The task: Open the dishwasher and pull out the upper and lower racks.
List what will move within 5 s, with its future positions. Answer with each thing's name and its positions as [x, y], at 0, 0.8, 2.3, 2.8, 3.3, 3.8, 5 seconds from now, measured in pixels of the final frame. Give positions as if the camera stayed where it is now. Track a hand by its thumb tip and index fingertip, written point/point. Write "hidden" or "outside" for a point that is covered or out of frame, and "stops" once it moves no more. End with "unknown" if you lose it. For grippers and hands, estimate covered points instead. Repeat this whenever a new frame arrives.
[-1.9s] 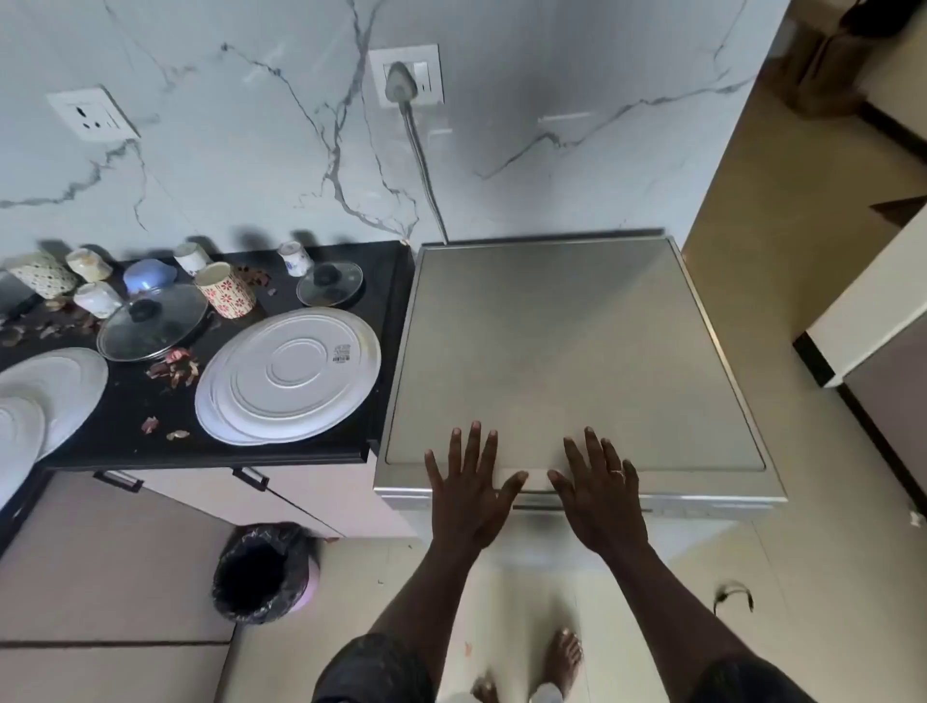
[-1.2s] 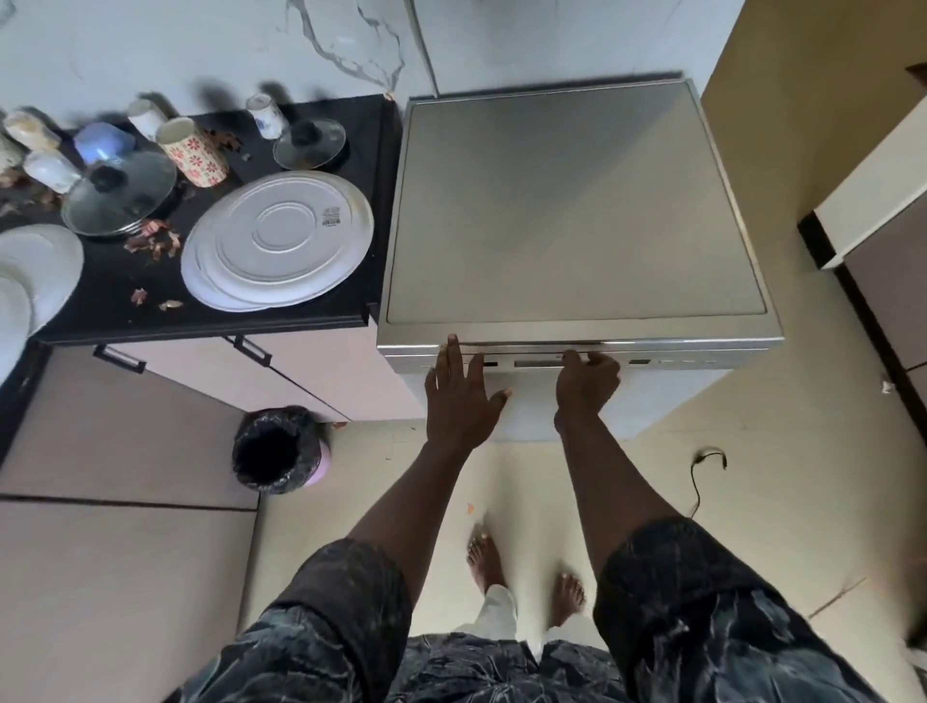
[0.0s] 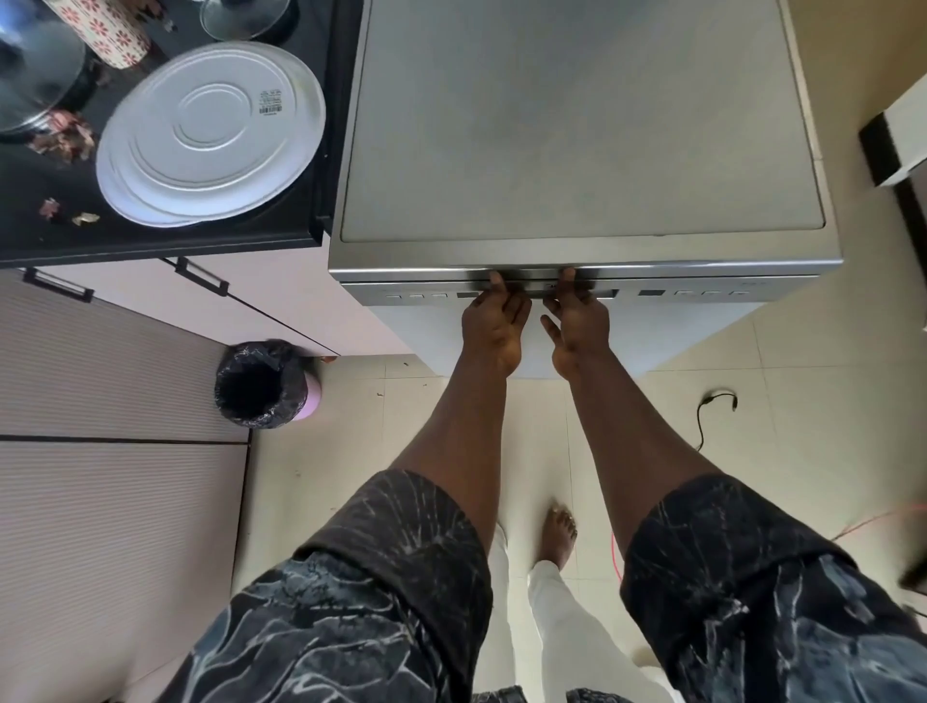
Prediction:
steel dishwasher door: [558, 328] [568, 337] [549, 484] [540, 489] [538, 478] [536, 468] [537, 485]
left hand: [501, 277]/[512, 279] [517, 318]/[490, 367] [513, 576]/[505, 537] [511, 613]/[503, 587] [514, 626]/[503, 586] [514, 611]/[503, 578] [512, 545]/[495, 509]
right hand: [562, 272]/[552, 280] [567, 342]/[607, 383] [558, 595]/[575, 533] [557, 642]/[565, 583] [551, 638]/[555, 587] [561, 624]/[552, 582] [535, 542]/[546, 507]

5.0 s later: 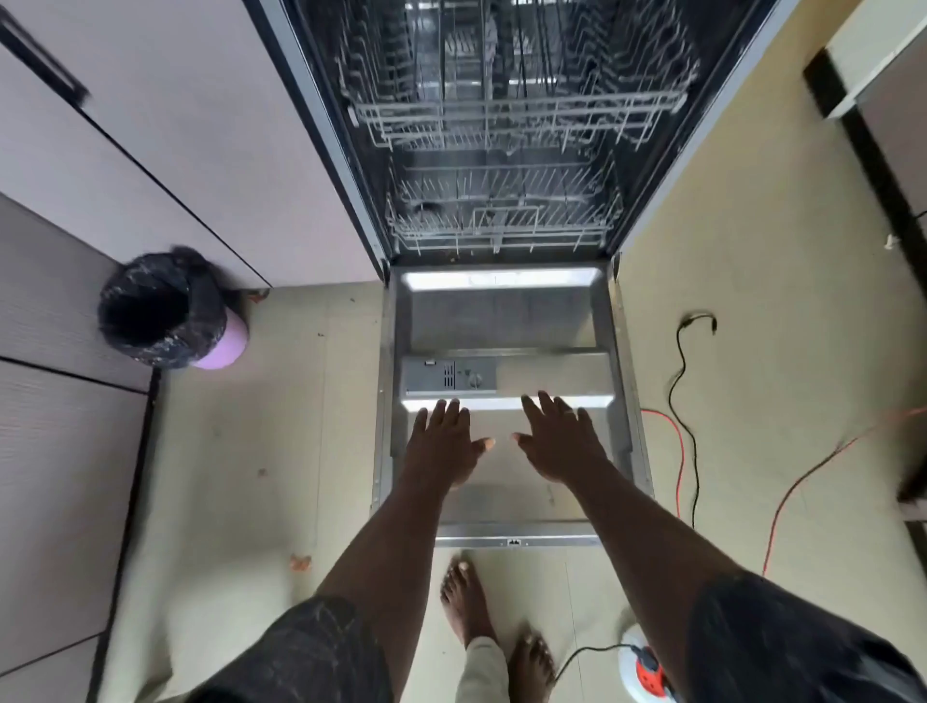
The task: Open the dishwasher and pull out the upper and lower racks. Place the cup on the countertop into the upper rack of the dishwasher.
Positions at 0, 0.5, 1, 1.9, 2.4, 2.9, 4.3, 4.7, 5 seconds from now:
upper wire dishwasher rack: [514, 65] [514, 65] [518, 74] [525, 131] [526, 173] [526, 189] [536, 229] stops
left hand: [487, 435]/[463, 401] [485, 207]/[457, 165] [469, 129]/[445, 101] [482, 243]/[450, 207] [482, 320]/[450, 283] [485, 337]/[451, 299] [413, 366]/[344, 295] [152, 291]/[164, 269] [83, 233]/[59, 185]
right hand: [516, 432]/[528, 392] [530, 208]/[542, 159] [582, 136]/[572, 92] [607, 244]/[592, 217] [615, 335]/[596, 292] [607, 362]/[601, 314] [516, 335]/[531, 279] [367, 295]/[402, 266] [215, 227]/[256, 177]

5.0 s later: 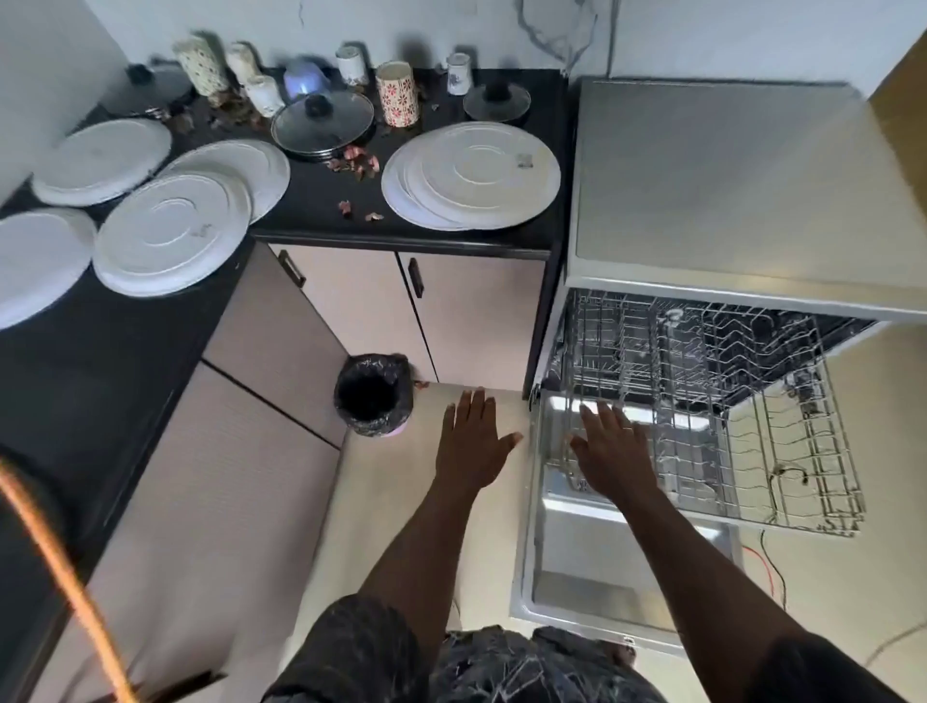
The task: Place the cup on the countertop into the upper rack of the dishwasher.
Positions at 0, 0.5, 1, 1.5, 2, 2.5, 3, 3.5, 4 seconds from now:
small white cup with beige base: [352, 64] [352, 64] [352, 64] [352, 64] [352, 64] [352, 64] [357, 59] [368, 57] [430, 33]
small white cup with dark print: [459, 72] [459, 72] [459, 72] [459, 72] [459, 72] [459, 72] [454, 76] [447, 75] [486, 56]
left hand: [516, 432]/[486, 394] [399, 345]/[379, 314] [366, 245]/[350, 215] [377, 160]/[358, 141] [358, 128]/[346, 111] [355, 83]/[349, 64] [358, 73]/[369, 53] [364, 66]/[375, 40] [430, 46]/[437, 16]
right hand: [574, 437]/[585, 407] [456, 352]/[474, 321] [416, 252]/[435, 220] [420, 160]/[435, 134] [422, 119]/[437, 97] [430, 83]/[441, 61] [450, 71]/[447, 45] [449, 76]/[438, 50] [481, 59]/[475, 30]

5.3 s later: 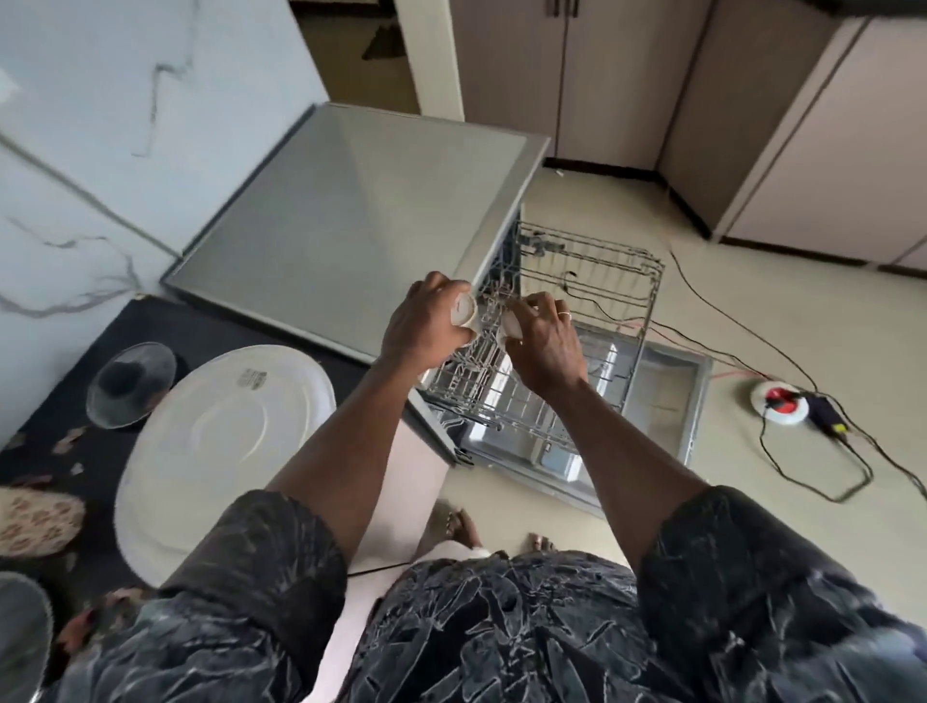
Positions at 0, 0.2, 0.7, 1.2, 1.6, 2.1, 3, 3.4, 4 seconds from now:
small white cup with beige base: [461, 312] [523, 322] [530, 342] [532, 353] [532, 355] [533, 354] [536, 359] [534, 351] hidden
small white cup with dark print: [514, 322] [562, 330] [574, 357] [563, 352] [556, 351] [557, 356] [557, 355] [543, 352] [543, 352]
left hand: [470, 338]/[467, 288] [524, 348]/[532, 300] [527, 359]/[533, 328] [530, 358]/[532, 338] [532, 366]/[533, 341] [535, 331]/[515, 323] [531, 373]/[528, 334] [550, 372]/[533, 342] [516, 357]/[487, 320]
right hand: [512, 337]/[507, 301] [555, 346]/[563, 308] [565, 376]/[579, 350] [559, 372]/[568, 347] [547, 372]/[562, 352] [551, 379]/[562, 354] [554, 381]/[566, 358] [550, 380]/[563, 359] [523, 350]/[538, 321]

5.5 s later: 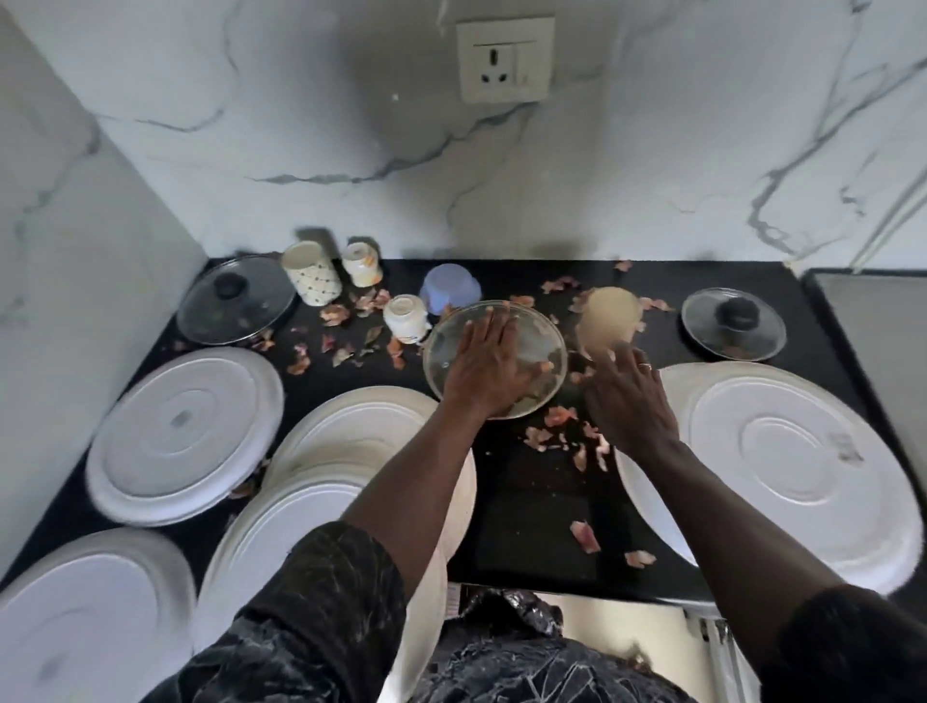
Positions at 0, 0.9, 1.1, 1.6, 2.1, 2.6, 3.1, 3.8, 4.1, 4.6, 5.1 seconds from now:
small cup with orange pattern: [362, 264] [362, 264] [362, 264] [365, 252] [367, 258] [370, 286] [463, 317] [620, 419] [761, 524] outside outside
small round white cup: [407, 317] [407, 317] [407, 317] [398, 317] [397, 319] [410, 290] [518, 316] [716, 442] [873, 577] outside outside
left hand: [546, 361]/[513, 319] [353, 333]/[321, 305] [343, 326]/[312, 302] [373, 263]/[356, 234] [363, 263]/[358, 240] [369, 298]/[365, 260] [469, 324]/[462, 286] [640, 442]/[627, 386] [797, 558]/[769, 481] outside outside
right hand: [586, 385]/[592, 355] [417, 307]/[420, 285] [410, 296]/[406, 276] [394, 335]/[389, 299] [397, 339]/[387, 299] [408, 308]/[405, 263] [511, 340]/[515, 288] [703, 469]/[729, 404] [855, 612]/[893, 539] outside outside

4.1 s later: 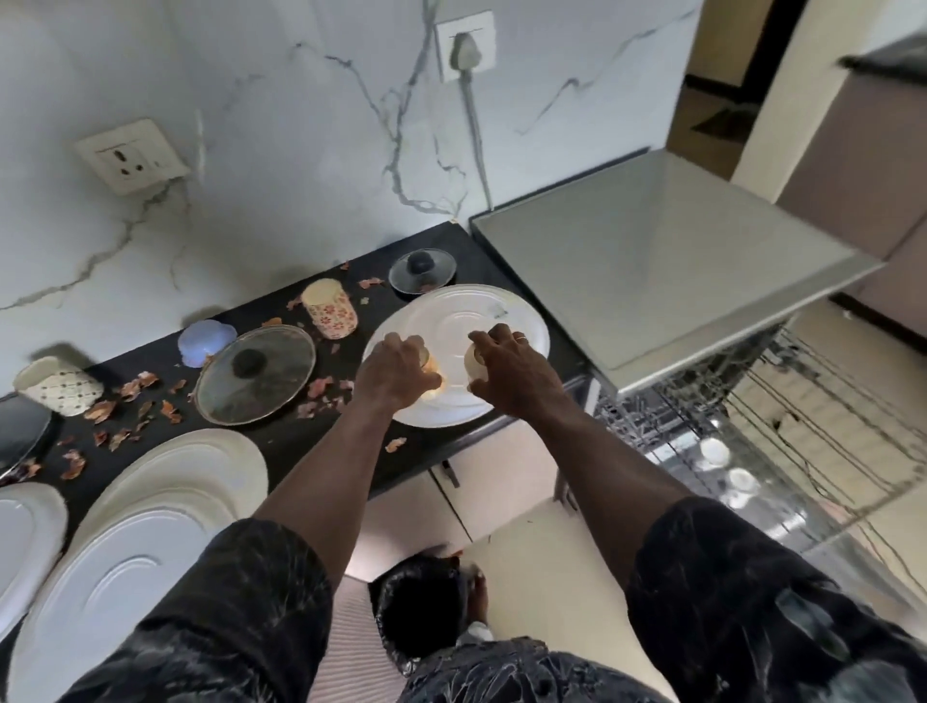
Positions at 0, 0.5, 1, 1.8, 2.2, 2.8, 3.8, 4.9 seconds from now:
small cup with orange pattern: [427, 371] [586, 415] [686, 442] [715, 427] [691, 401] [683, 395] [677, 403] [677, 400]
small round white cup: [477, 362] [653, 414] [762, 466] [802, 489] [734, 426] [693, 410] [683, 424] [698, 423]
left hand: [443, 376]/[418, 343] [585, 433]/[584, 397] [674, 458]/[691, 424] [692, 442]/[719, 417] [670, 409]/[687, 390] [667, 398]/[688, 383] [660, 412]/[681, 391] [666, 444]/[665, 414]
right hand: [473, 385]/[475, 336] [639, 431]/[654, 387] [739, 478]/[773, 437] [780, 509]/[812, 478] [716, 442]/[737, 410] [685, 424]/[701, 396] [675, 439]/[690, 409] [710, 455]/[720, 439]

